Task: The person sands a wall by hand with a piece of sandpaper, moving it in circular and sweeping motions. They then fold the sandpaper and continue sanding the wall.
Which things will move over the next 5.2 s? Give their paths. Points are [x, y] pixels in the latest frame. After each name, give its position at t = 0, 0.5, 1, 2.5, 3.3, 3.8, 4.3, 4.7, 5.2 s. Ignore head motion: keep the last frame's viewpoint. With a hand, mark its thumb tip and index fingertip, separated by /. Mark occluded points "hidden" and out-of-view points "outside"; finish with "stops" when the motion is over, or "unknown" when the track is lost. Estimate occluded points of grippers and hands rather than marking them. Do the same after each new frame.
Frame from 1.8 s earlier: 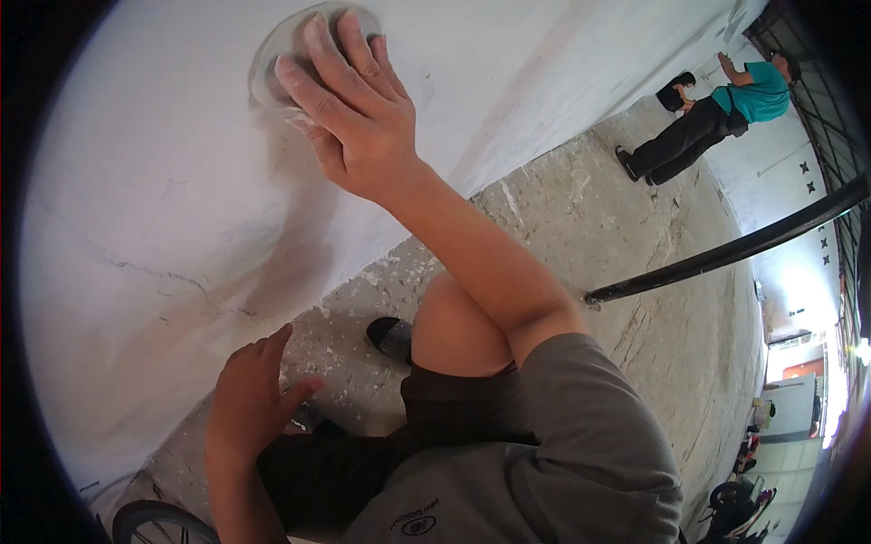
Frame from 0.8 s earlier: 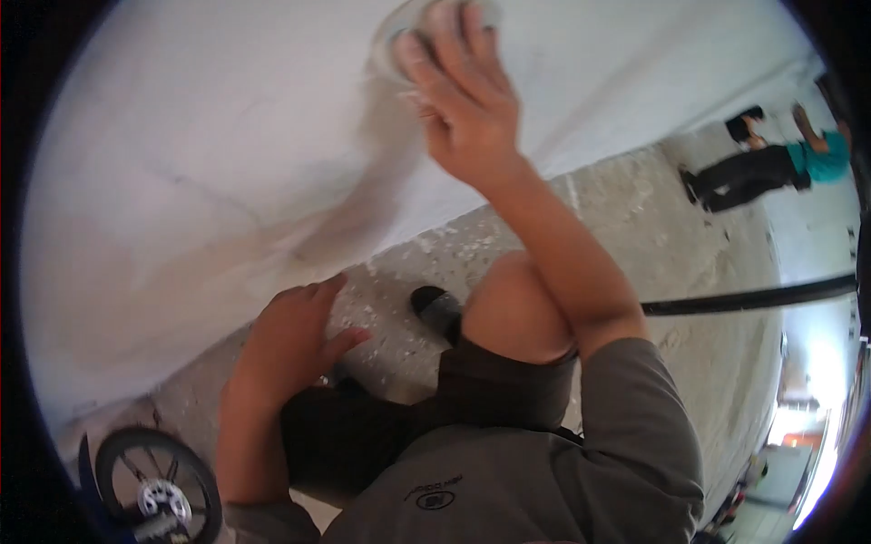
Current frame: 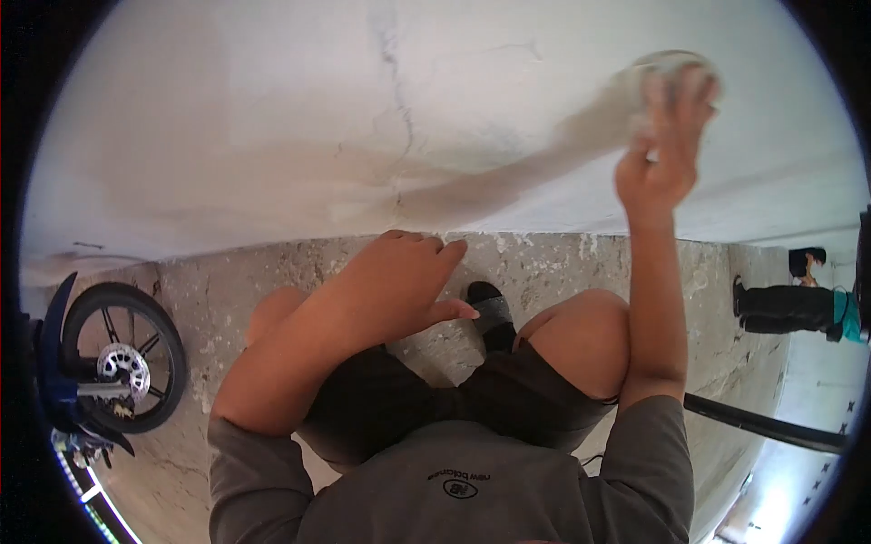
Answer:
round grey sandpaper disc: [671, 87] [621, 86] [643, 77] [715, 199] [692, 208] [726, 189] [693, 207] [689, 206] hidden
left hand: [465, 311]/[454, 250] [481, 309]/[459, 302] [491, 287]/[480, 270] [539, 322]/[537, 287] [543, 307]/[549, 276] [536, 324]/[540, 290] [537, 320]/[536, 283] [531, 322]/[541, 287] [519, 310]/[531, 282]
right hand: [641, 115]/[645, 71] [606, 116]/[606, 71] [590, 115]/[583, 72] [716, 195]/[718, 189] [706, 202]/[700, 190] [726, 190]/[726, 182] [706, 206]/[696, 195] [697, 208]/[679, 196] [668, 139]/[687, 136]

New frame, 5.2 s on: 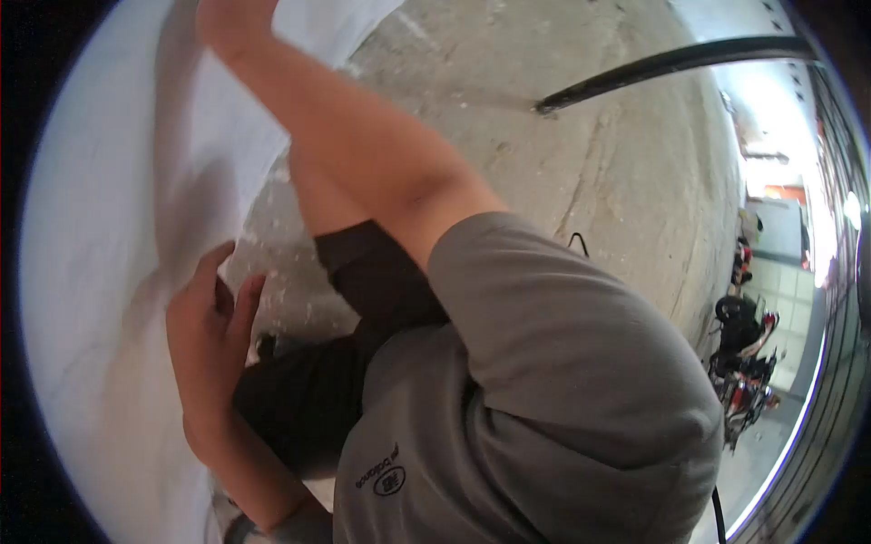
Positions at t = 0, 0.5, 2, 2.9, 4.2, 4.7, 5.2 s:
left hand: [253, 285]/[232, 251] [286, 280]/[247, 236] [311, 293]/[269, 256] [301, 296]/[263, 274] [300, 298]/[249, 256] [301, 296]/[253, 251] [302, 300]/[254, 246]

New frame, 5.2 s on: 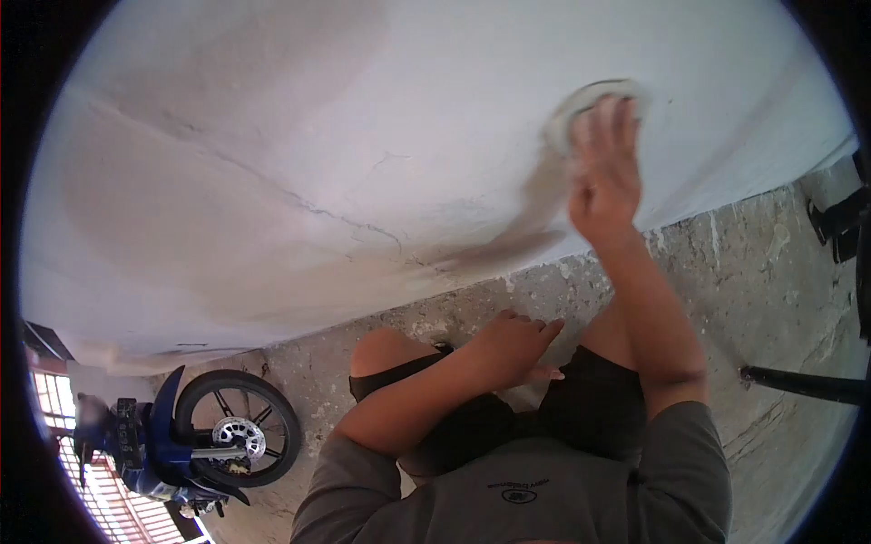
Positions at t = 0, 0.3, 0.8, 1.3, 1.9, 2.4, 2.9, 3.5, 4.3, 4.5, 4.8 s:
round grey sandpaper disc: [596, 116] [620, 109] [571, 129] hidden hidden hidden hidden [689, 93] [599, 124] [673, 106] [720, 100]
left hand: [555, 379]/[558, 321] [553, 377]/[554, 316] [545, 374]/[538, 315] [547, 366]/[536, 312] [545, 367]/[537, 316] [548, 365]/[542, 312] [552, 354]/[552, 304] [565, 318]/[558, 292] [553, 323]/[552, 297] [560, 331]/[561, 301] [560, 337]/[564, 300]
right hand: [581, 150]/[567, 115] [609, 139]/[600, 104] [577, 156]/[559, 124] [585, 132]/[580, 95] [605, 145]/[603, 98] [640, 106]/[632, 68] [617, 140]/[616, 95] [669, 122]/[683, 85] [603, 150]/[603, 108] [646, 138]/[649, 96] [683, 119]/[703, 90]

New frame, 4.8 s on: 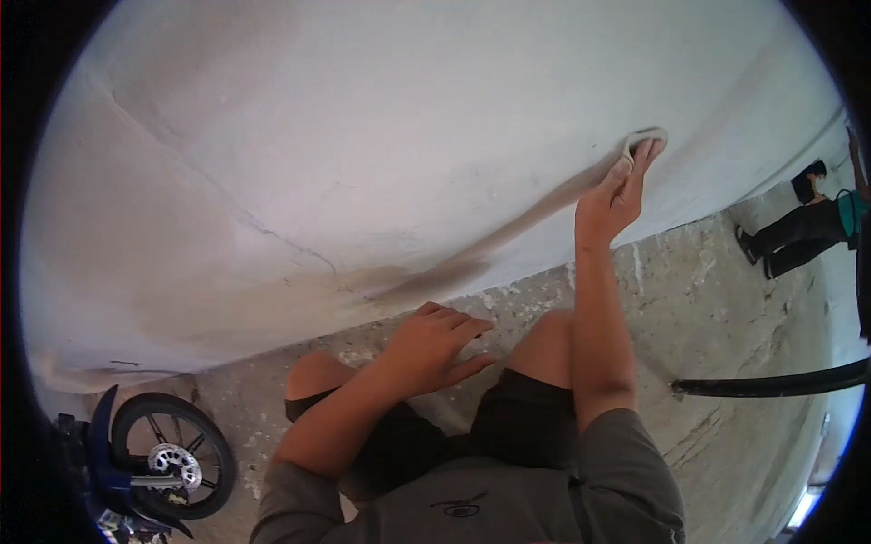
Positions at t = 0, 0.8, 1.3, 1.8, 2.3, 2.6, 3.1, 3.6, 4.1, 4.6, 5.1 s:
round grey sandpaper disc: [644, 144] [656, 183] [665, 168] [670, 173] [638, 207] [669, 172] [657, 187] [652, 191] [655, 181] [652, 173] [644, 166]
left hand: [487, 360]/[489, 325] [500, 378]/[499, 346] [501, 380]/[498, 347] [504, 383]/[502, 348] [501, 383]/[503, 347] [498, 379]/[501, 344] [494, 376]/[497, 340] [500, 376]/[497, 342] [496, 372]/[492, 339] [490, 367]/[482, 339] [491, 370]/[476, 345]
right hand: [607, 161]/[629, 135] [652, 182]/[660, 173] [663, 178]/[663, 168] [671, 177]/[667, 168] [660, 191]/[650, 185] [670, 173]/[670, 163] [655, 187]/[658, 178] [649, 186]/[651, 177] [651, 184]/[649, 176] [651, 175]/[642, 165] [631, 172]/[633, 162]

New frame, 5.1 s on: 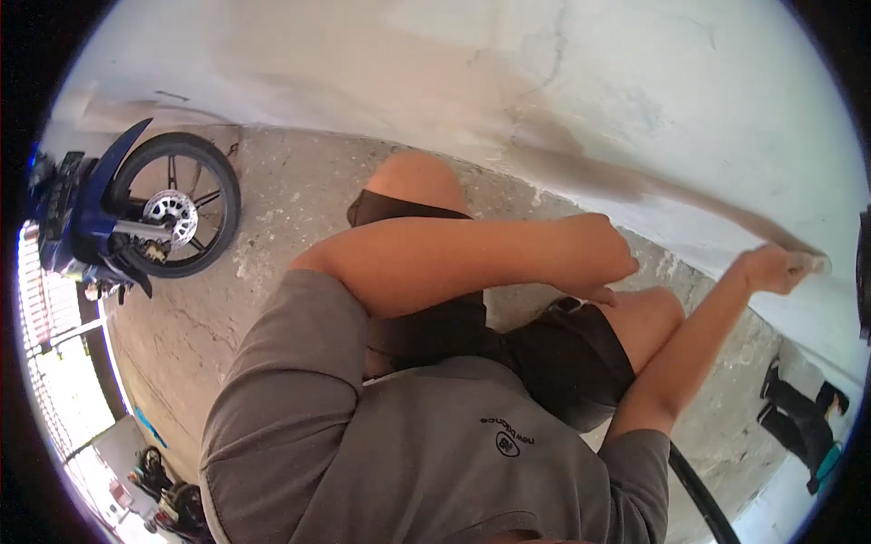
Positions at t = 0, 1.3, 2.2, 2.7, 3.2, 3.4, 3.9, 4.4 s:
right hand: [808, 257]/[807, 249] [811, 262]/[804, 248] [809, 256]/[805, 246] [808, 261]/[805, 252] [805, 257]/[795, 245] stops

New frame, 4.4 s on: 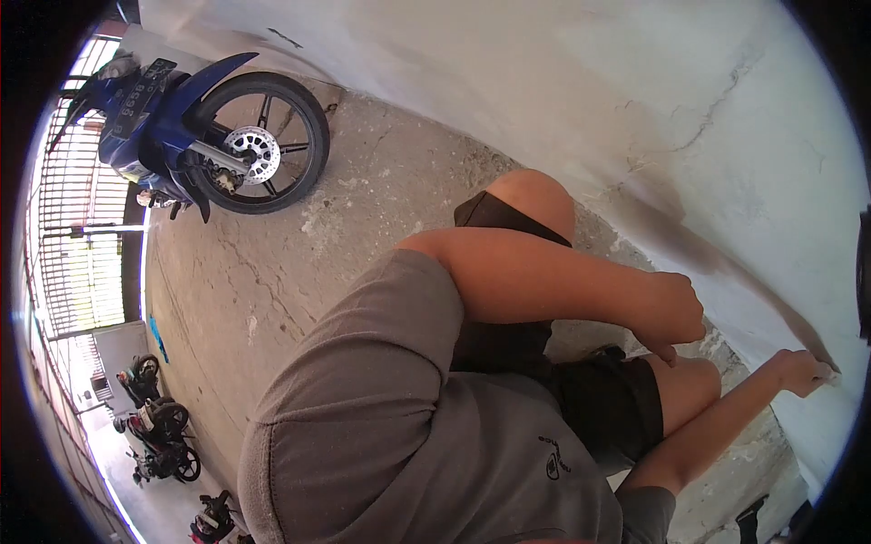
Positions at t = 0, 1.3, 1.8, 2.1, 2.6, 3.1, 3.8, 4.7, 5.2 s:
round grey sandpaper disc: [829, 374] [834, 380] [832, 382] [831, 380] [819, 377] [788, 364] [793, 375] [813, 381] [811, 382]
right hand: [828, 374]/[827, 359] [832, 379]/[834, 367] [834, 379]/[835, 371] [831, 373]/[834, 372] [823, 380]/[823, 366] [772, 344]/[780, 355] [804, 379]/[805, 369] [816, 383]/[815, 371] [816, 386]/[812, 372]

